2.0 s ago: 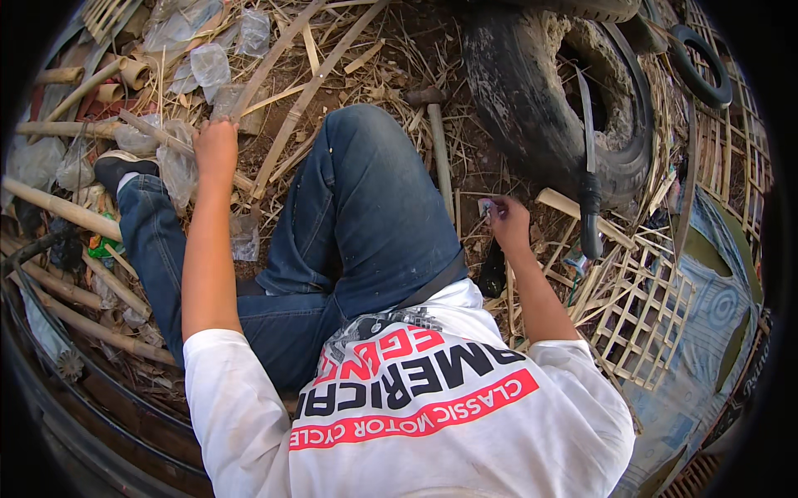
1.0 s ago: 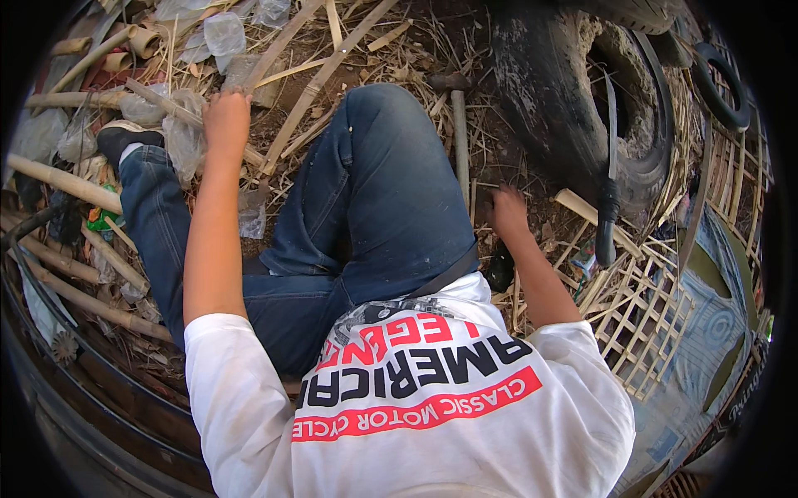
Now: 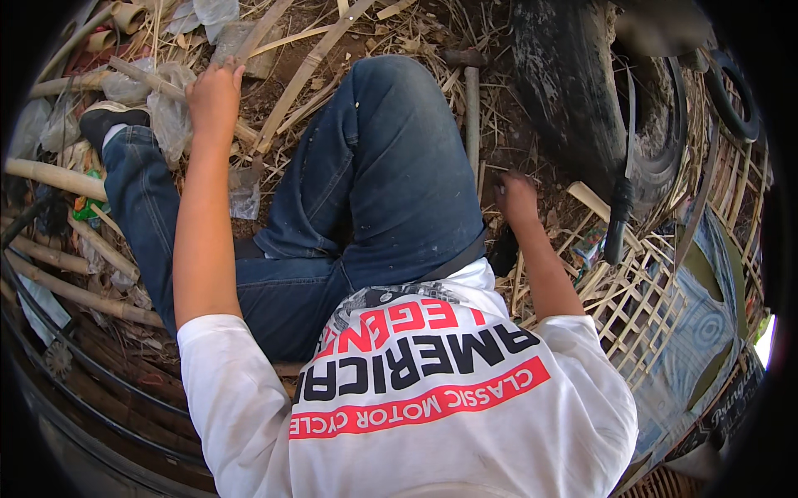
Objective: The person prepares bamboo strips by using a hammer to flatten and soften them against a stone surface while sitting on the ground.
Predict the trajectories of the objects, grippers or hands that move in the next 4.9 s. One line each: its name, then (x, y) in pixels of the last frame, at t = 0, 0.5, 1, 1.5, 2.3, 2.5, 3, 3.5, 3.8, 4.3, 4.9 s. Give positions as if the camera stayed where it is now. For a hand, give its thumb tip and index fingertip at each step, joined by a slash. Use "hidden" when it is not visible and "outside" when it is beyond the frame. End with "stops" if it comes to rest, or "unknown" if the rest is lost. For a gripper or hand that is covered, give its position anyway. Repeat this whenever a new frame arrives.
frame of joined bamboo strips: (259, 32) (259, 35) (273, 27) (275, 23) (275, 22) (271, 24) (271, 24) (267, 26) (267, 25) (271, 25) (276, 21)
left hand: (240, 67)/(230, 58) (244, 68)/(232, 58) (250, 72)/(239, 61) (253, 81)/(242, 63) (257, 78)/(245, 65) (253, 77)/(242, 62) (252, 73)/(243, 59) (253, 67)/(237, 59) (250, 67)/(240, 62) (251, 64)/(243, 66) (249, 68)/(242, 71)
right hand: (497, 190)/(500, 182) (498, 184)/(505, 179) (338, 19)/(340, 15) (262, 40)/(267, 35) (251, 53)/(256, 47) (250, 53)/(256, 47) (253, 56)/(259, 50) (247, 55)/(256, 48) (248, 61)/(253, 54) (280, 31)/(273, 22) (269, 51)/(268, 42)

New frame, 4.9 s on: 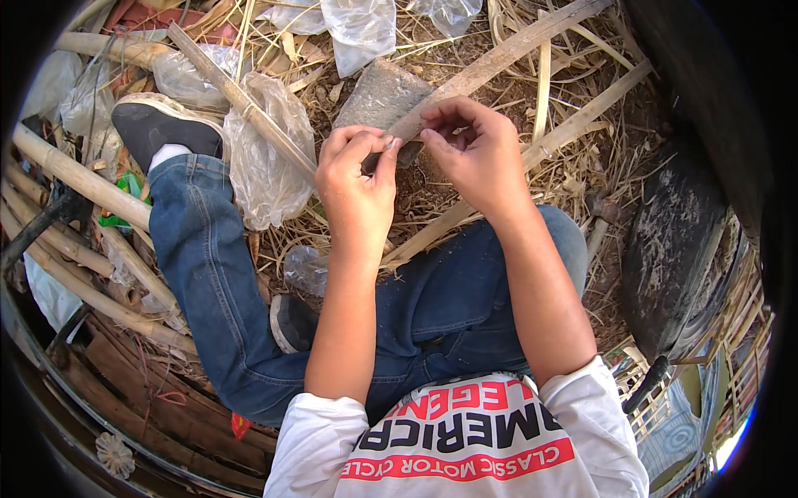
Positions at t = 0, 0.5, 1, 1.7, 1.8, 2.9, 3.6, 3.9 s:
right hand: (429, 135)/(430, 118) (433, 146)/(434, 123) (434, 145)/(438, 123) (430, 144)/(437, 123) (430, 144)/(437, 124) (427, 145)/(440, 129) (391, 142)/(413, 129) (391, 143)/(411, 131)

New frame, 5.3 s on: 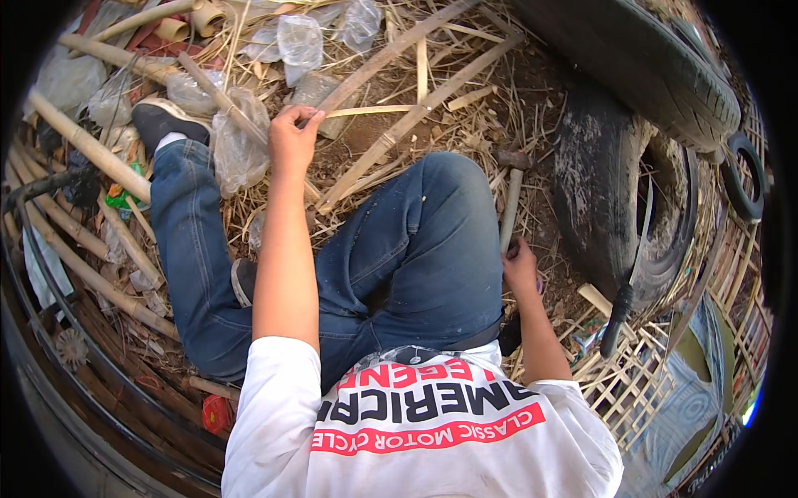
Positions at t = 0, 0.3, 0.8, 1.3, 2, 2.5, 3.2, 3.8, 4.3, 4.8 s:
hammer with pale handle: (512, 199) (523, 193) (531, 138) (382, 109) (377, 103) (374, 106) (378, 101) (381, 100) (387, 84) (378, 89)
frame of joined bamboo strips: (355, 82) (359, 81) (360, 81) (369, 73) (368, 72) (362, 74) (369, 68) (376, 60) (353, 84) (351, 89)
left hand: (321, 113)/(313, 116) (327, 113)/(319, 114) (330, 112)/(321, 116) (331, 118)/(322, 116) (332, 117)/(322, 119) (330, 113)/(319, 109) (330, 112)/(318, 111) stops
right hand: (496, 252)/(510, 246) (513, 240)/(520, 228) (521, 208)/(538, 182) (433, 143)/(421, 107) (431, 139)/(417, 104) (429, 135)/(414, 102) (432, 135)/(416, 99) (434, 137)/(418, 101) (436, 127)/(422, 92) (432, 130)/(417, 94)

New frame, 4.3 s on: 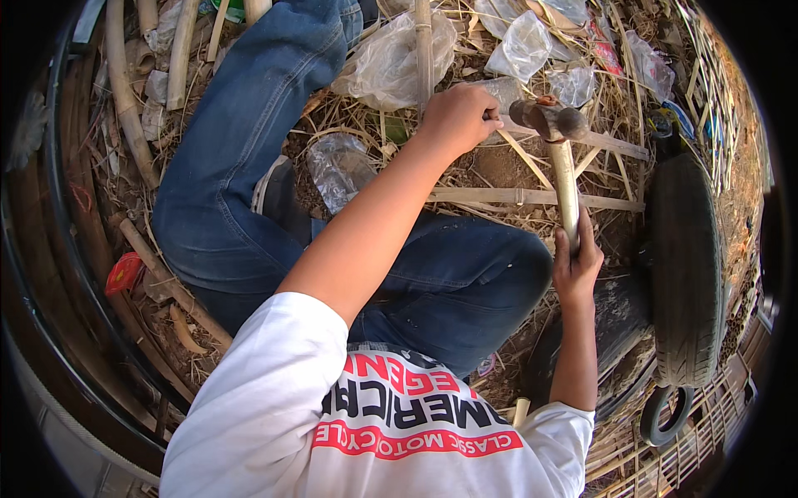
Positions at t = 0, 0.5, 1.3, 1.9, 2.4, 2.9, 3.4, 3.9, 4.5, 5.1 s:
hammer with pale handle: (562, 166) (555, 162) (553, 164) (557, 176) (539, 164) (532, 161) (554, 161) (531, 155) (534, 154) (541, 155)
frame of joined bamboo strips: (530, 127) (526, 129) (524, 130) (517, 126) (549, 132) (544, 129) (524, 126) (539, 127) (543, 128) (550, 128)
left hand: (498, 128)/(489, 118) (498, 127)/(487, 119) (496, 127)/(488, 115) (490, 132)/(489, 109) (481, 132)/(478, 116) (483, 137)/(475, 117) (491, 134)/(477, 113) stops
right hand: (558, 228)/(577, 199) (555, 227)/(574, 196) (551, 230)/(570, 198) (554, 242)/(570, 219) (543, 222)/(556, 208) (545, 225)/(561, 207) (551, 234)/(571, 214) (541, 220)/(556, 199) (540, 225)/(557, 203) (548, 221)/(560, 203)

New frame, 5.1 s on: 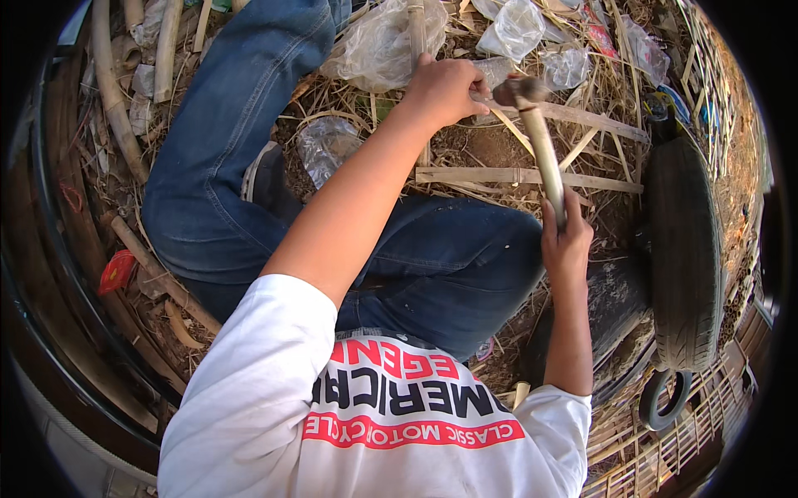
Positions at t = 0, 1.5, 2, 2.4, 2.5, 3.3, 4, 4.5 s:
hammer with pale handle: (540, 137) (535, 136) (534, 137) (581, 143) (546, 137) (589, 185) (580, 193) (579, 237)
frame of joined bamboo strips: (549, 111) (545, 112) (545, 112) (528, 107) (519, 109) (510, 108) stops
left hand: (487, 114)/(478, 95) (488, 117)/(475, 95) (488, 119)/(479, 96) (487, 114)/(479, 93) (485, 113)/(476, 93) (476, 113)/(473, 93) (463, 115)/(467, 96) (464, 111)/(467, 93)
right hand: (547, 204)/(559, 186) (546, 206)/(561, 184) (544, 203)/(557, 186) (557, 209)/(571, 191) (547, 206)/(560, 188) (571, 232)/(569, 228) (562, 237)/(560, 233) (554, 275)/(554, 272)

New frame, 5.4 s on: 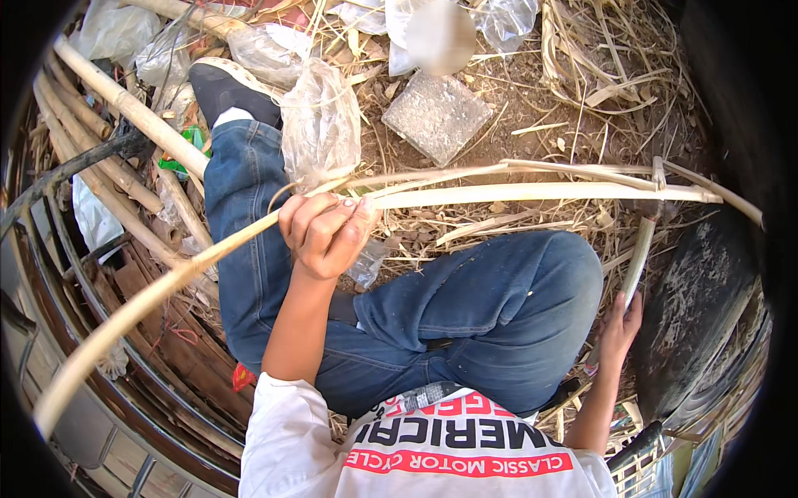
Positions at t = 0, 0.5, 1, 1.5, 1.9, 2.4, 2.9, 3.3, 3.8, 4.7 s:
hammer with pale handle: (643, 243) (642, 243) (644, 256) (638, 197) (523, 154) (516, 167) (580, 157) (558, 160) (553, 162) (554, 155)
frame of joined bamboo strips: (436, 194) (450, 159) (462, 118) (484, 107) (508, 92) (506, 93) (486, 124) (488, 136) stops
left hand: (374, 201)/(367, 204) (373, 177)/(365, 163) (430, 152)/(413, 130) (445, 145)/(430, 124) (444, 152)/(424, 135) (448, 148)/(428, 130) (461, 158)/(448, 136) (470, 165)/(459, 143) stops
right hand: (622, 292)/(620, 289) (621, 294)/(619, 290) (626, 307)/(622, 305) (623, 279)/(638, 257) (571, 239)/(584, 198) (563, 245)/(572, 198) (597, 260)/(617, 222) (589, 244)/(605, 221) (583, 236)/(597, 206) (594, 231)/(604, 197)

